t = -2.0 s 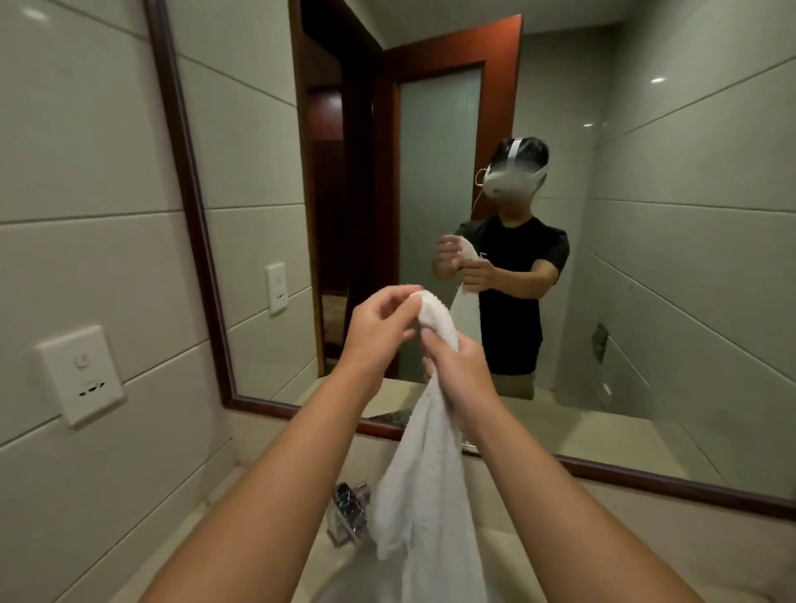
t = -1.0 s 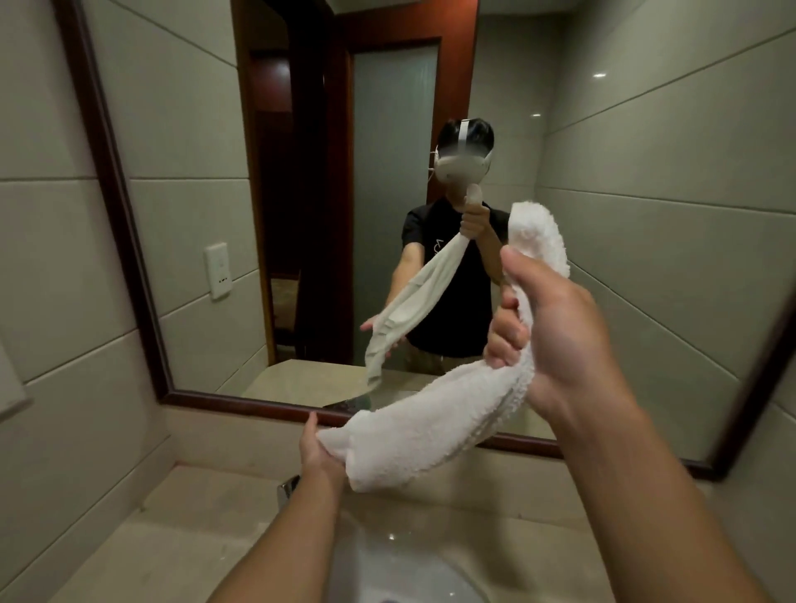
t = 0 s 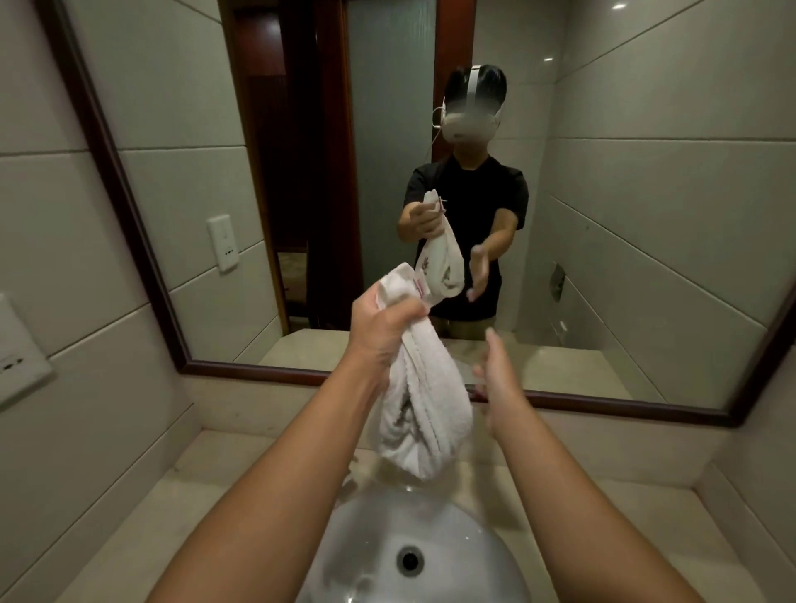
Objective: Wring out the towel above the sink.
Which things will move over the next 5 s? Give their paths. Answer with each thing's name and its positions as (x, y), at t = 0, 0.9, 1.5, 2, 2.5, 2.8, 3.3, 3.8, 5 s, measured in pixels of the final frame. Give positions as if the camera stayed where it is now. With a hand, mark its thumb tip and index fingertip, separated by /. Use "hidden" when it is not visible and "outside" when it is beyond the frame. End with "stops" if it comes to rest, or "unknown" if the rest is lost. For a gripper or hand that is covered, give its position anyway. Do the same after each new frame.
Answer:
white towel: (423, 392) (389, 408) (383, 392) (382, 386) (407, 399) (410, 408) (396, 399) (381, 410) (398, 428)
left hand: (425, 313)/(421, 293) (356, 432)/(377, 397) (401, 450)/(433, 409) (342, 361)/(350, 337) (370, 412)/(389, 346) (361, 426)/(383, 381) (373, 455)/(382, 435) (378, 473)/(408, 439) (351, 435)/(377, 375)
right hand: (485, 323)/(479, 345) (405, 373)/(395, 356) (366, 359)/(348, 340) (435, 382)/(373, 423) (415, 379)/(398, 384) (405, 386)/(413, 386) (386, 385)/(410, 382) (378, 390)/(393, 385) (400, 398)/(403, 398)

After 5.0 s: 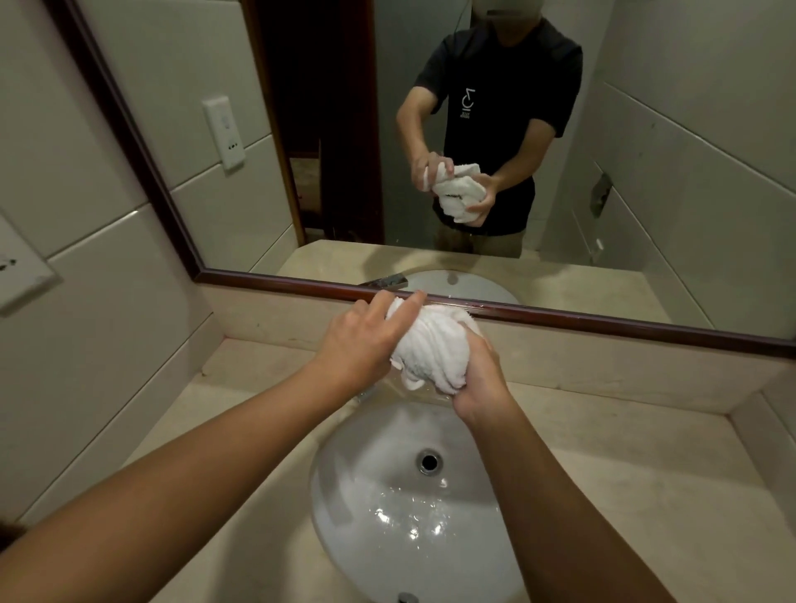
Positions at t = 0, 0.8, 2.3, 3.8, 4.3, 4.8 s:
white towel: (433, 348) (416, 321) (430, 356) (439, 330) (453, 358) (452, 331)
left hand: (380, 353)/(410, 290) (404, 387)/(422, 362) (383, 353)/(421, 305) (438, 365)/(430, 321) (426, 378)/(447, 309) (441, 384)/(440, 358)
right hand: (437, 317)/(438, 316) (410, 286)/(417, 289) (443, 324)/(418, 323) (465, 306)/(458, 292) (460, 340)/(466, 338) (443, 311)/(462, 292)

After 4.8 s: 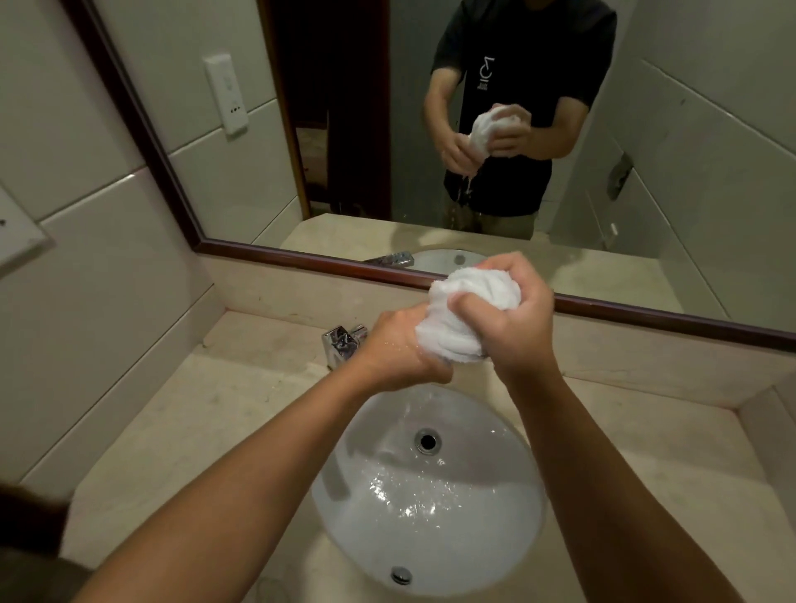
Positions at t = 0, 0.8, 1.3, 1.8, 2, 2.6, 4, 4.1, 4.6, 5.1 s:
white towel: (460, 313) (460, 313) (469, 339) (466, 341) (465, 336) (455, 336) (463, 359) (460, 357) (458, 355) (483, 368)
left hand: (445, 368)/(446, 341) (449, 379)/(463, 326) (426, 335)/(448, 293) (442, 358)/(454, 285) (452, 361)/(448, 314) (441, 374)/(441, 356) (437, 366)/(432, 338) (450, 368)/(433, 344) (474, 394)/(474, 374) (485, 417)/(491, 346)
right hand: (452, 292)/(474, 273) (448, 295)/(468, 265) (502, 296)/(453, 329) (479, 314)/(482, 308) (477, 308)/(480, 305) (461, 302)/(463, 302) (479, 326)/(487, 346) (478, 323)/(493, 340) (446, 297)/(457, 293) (475, 323)/(482, 317)

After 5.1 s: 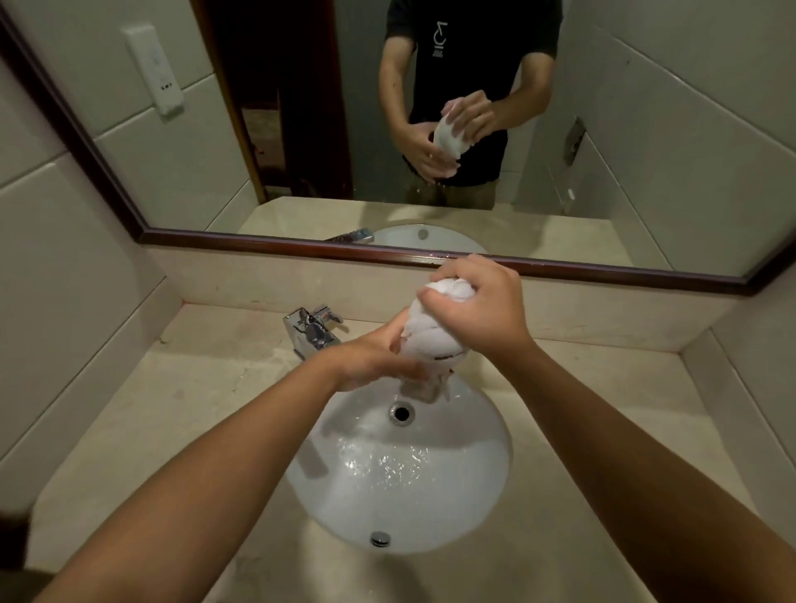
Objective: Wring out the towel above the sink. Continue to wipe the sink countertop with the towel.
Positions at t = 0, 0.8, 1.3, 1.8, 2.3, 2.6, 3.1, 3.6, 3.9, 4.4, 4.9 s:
white towel: (434, 329) (524, 354) (635, 375) (720, 445) (786, 480) (737, 474) (673, 555) (615, 551) (643, 490) (600, 559) (442, 569)
left hand: (438, 376)/(443, 309) (496, 389)/(478, 352) (601, 337)/(598, 342) (678, 388)/(662, 375) (732, 451)/(669, 420) (717, 387)/(684, 371) (625, 574)/(589, 559) (591, 551)/(583, 510) (629, 488)/(624, 453) (566, 567)/(569, 535) outside/(411, 588)
right hand: (421, 286)/(429, 280) (548, 363)/(545, 324) (693, 384)/(685, 351) (783, 424)/outside outside outside outside (616, 536)/(626, 506) (655, 482)/(663, 462) (612, 563)/(628, 544) (443, 588)/(463, 548)

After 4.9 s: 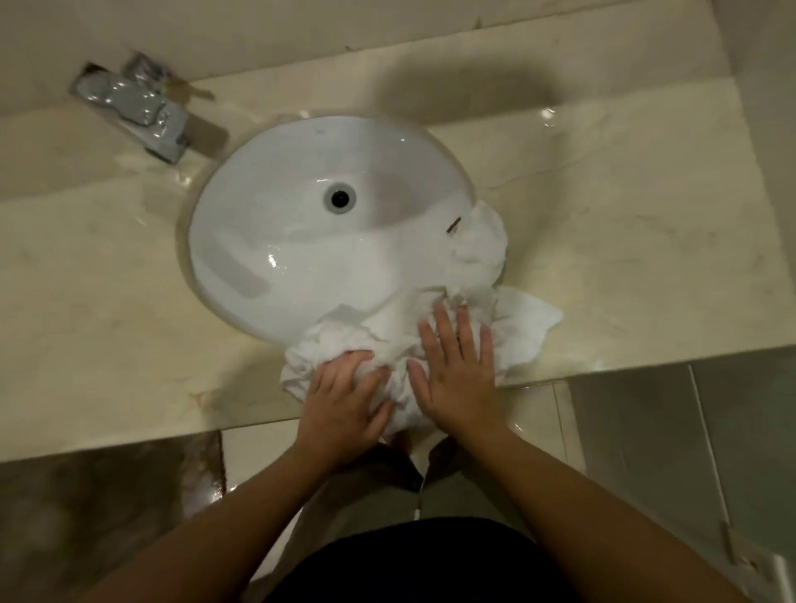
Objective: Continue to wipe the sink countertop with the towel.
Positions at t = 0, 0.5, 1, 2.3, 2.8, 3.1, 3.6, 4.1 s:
white towel: (410, 342) (484, 314) (674, 290) (616, 134) (600, 227) (621, 175) (634, 66) (576, 103)
left hand: (390, 402)/(381, 367) (465, 364)/(451, 332) (655, 324)/(643, 289) (600, 143)/(588, 118) (577, 219)/(571, 184) (600, 156)/(596, 122) (625, 40)/(621, 13) (559, 94)/(543, 85)
right hand: (414, 357)/(430, 316) (495, 334)/(500, 300) (690, 307)/(704, 277) (615, 134)/(637, 110) (587, 239)/(615, 215) (611, 176)/(638, 157) (639, 52)/(659, 25) (572, 103)/(589, 85)

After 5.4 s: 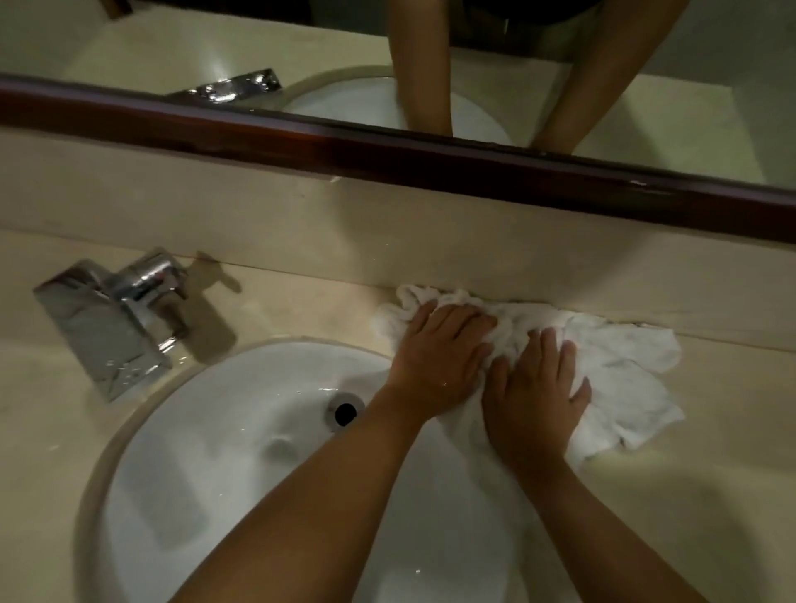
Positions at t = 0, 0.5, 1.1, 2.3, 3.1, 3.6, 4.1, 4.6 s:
white towel: (522, 361) (332, 316) (540, 389) outside outside outside outside outside
left hand: (481, 343)/(481, 323) (290, 303)/(283, 289) (520, 369)/(504, 345) outside outside outside outside outside
right hand: (505, 362)/(538, 341) (318, 330)/(349, 309) (551, 381)/(553, 339) outside outside outside outside outside

